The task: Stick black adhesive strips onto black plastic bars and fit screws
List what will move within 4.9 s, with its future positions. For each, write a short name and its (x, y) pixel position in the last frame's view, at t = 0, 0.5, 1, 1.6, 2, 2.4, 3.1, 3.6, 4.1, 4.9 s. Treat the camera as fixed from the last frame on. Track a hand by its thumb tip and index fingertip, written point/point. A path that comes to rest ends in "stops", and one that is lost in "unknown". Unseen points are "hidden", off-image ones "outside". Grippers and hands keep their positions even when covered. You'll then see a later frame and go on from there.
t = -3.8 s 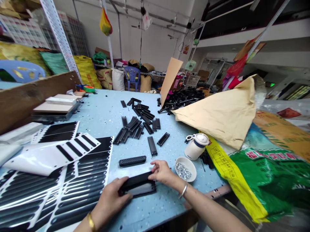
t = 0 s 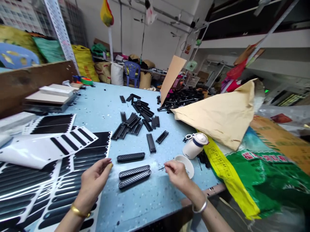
black patterned plastic bar: (135, 179) (135, 179) (135, 179) (135, 179) (135, 179) (135, 179) (135, 179) (135, 179) (135, 195) (134, 195)
black patterned plastic bar: (135, 171) (135, 171) (135, 171) (135, 171) (135, 171) (135, 171) (135, 171) (135, 171) (135, 188) (134, 187)
black patterned plastic bar: (131, 157) (132, 158) (136, 172) (134, 171) (134, 171) (134, 171) (134, 171) (134, 171) (136, 181) (134, 180)
black patterned plastic bar: (151, 143) (151, 143) (151, 143) (143, 150) (137, 165) (134, 167) (134, 167) (134, 167) (136, 175) (134, 174)
black patterned plastic bar: (162, 137) (162, 137) (162, 137) (162, 137) (162, 136) (151, 136) (131, 156) (133, 161) (136, 170) (135, 168)
left hand: (113, 163)/(112, 159) (118, 156)/(120, 153) (127, 171)/(124, 180) (123, 153)/(125, 148) (131, 164)/(132, 171) (128, 157)/(129, 156) (124, 146)/(127, 144) (122, 158)/(125, 154) (124, 168)/(127, 165) unknown
right hand: (167, 167)/(164, 167) (146, 155)/(143, 150) (149, 163)/(148, 165) (148, 154)/(147, 157) (153, 149)/(152, 148) (153, 139)/(154, 137) (136, 157)/(138, 158) (145, 149)/(140, 156) (151, 158)/(144, 164) (184, 171)/(183, 168)

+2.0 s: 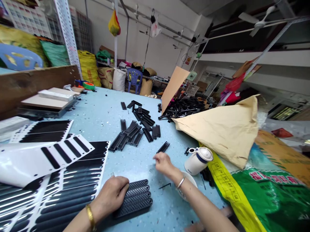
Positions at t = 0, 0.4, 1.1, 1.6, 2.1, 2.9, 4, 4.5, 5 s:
black patterned plastic bar: (135, 206) (135, 206) (135, 206) (135, 206) (133, 227) stops
black patterned plastic bar: (135, 198) (135, 198) (135, 198) (135, 198) (133, 218) (132, 214) stops
black patterned plastic bar: (135, 191) (135, 191) (135, 191) (135, 191) (134, 207) stops
black patterned plastic bar: (135, 184) (132, 186) (132, 186) (132, 186) (134, 198) stops
black patterned plastic bar: (163, 149) (152, 148) (129, 172) (132, 179) (135, 192) (134, 189) stops
left hand: (129, 184)/(130, 191) (126, 175)/(127, 172) (123, 161)/(126, 157) (119, 176)/(123, 171) (121, 190)/(124, 184) unknown
right hand: (154, 163)/(152, 162) (153, 152)/(154, 149) (134, 174)/(136, 174) (146, 164)/(139, 173) (152, 177)/(144, 183) (187, 192)/(186, 187) (158, 194)/(153, 196) (134, 202)/(131, 199) (144, 194)/(140, 193)

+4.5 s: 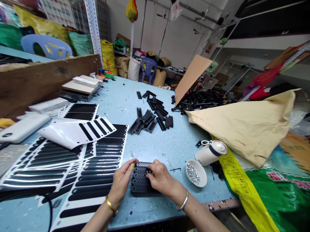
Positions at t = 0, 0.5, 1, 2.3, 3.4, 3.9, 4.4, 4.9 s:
left hand: (135, 164)/(138, 160) (142, 172)/(145, 169) (141, 165)/(144, 165) (127, 172)/(140, 163) (126, 172)/(140, 163) (121, 172)/(140, 163) (123, 173)/(140, 165) (125, 173)/(140, 165)
right hand: (149, 174)/(147, 171) (157, 170)/(153, 169) (158, 166)/(156, 167) (168, 172)/(161, 166) (168, 170)/(160, 169) (169, 172)/(162, 166) (171, 172)/(162, 166) (166, 167)/(160, 166)

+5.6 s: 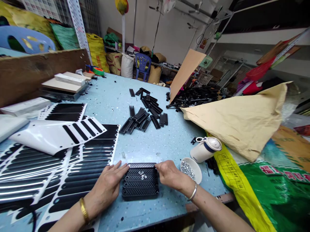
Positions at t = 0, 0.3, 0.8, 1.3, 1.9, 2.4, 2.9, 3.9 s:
left hand: (116, 177)/(130, 167) (119, 181)/(134, 169) (121, 183)/(138, 172) (116, 183)/(134, 172) (113, 186)/(132, 173) (109, 186)/(130, 169) (112, 183)/(129, 170) (129, 185)/(138, 182)
right hand: (161, 170)/(158, 174) (159, 175)/(151, 173) (156, 179)/(145, 172) (167, 181)/(155, 171) (167, 184)/(154, 173) (167, 185)/(154, 173) (167, 185)/(154, 173) (155, 182)/(147, 178)

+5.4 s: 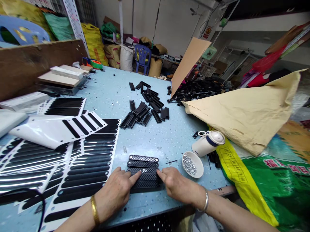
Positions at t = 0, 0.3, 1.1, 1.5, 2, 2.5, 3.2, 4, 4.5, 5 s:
left hand: (125, 183)/(141, 173) (125, 183)/(141, 173) (111, 183)/(130, 173) (111, 181)/(131, 173) (109, 184)/(129, 172) (125, 177)/(135, 173) (139, 178)/(139, 184) (128, 185)/(141, 178) (124, 187)/(139, 179) (123, 187)/(138, 179)
right hand: (167, 181)/(156, 176) (165, 179)/(157, 175) (168, 183)/(156, 175) (167, 183)/(156, 175) (166, 182)/(156, 175) (157, 172)/(153, 173) unknown

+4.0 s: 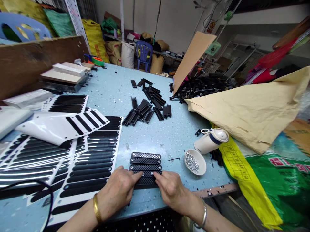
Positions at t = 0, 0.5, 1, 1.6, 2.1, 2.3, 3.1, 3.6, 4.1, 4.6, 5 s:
left hand: (131, 181)/(144, 174) (127, 182)/(142, 175) (126, 183)/(140, 175) (123, 184)/(138, 175) (120, 186)/(135, 174) (121, 187)/(135, 174) (120, 189)/(134, 174) (124, 187)/(133, 174) (123, 187)/(134, 175) (132, 175)/(135, 176) (133, 171)/(134, 177)
right hand: (160, 180)/(153, 177) (161, 183)/(152, 176) (165, 183)/(155, 177) (171, 184)/(160, 177) stops

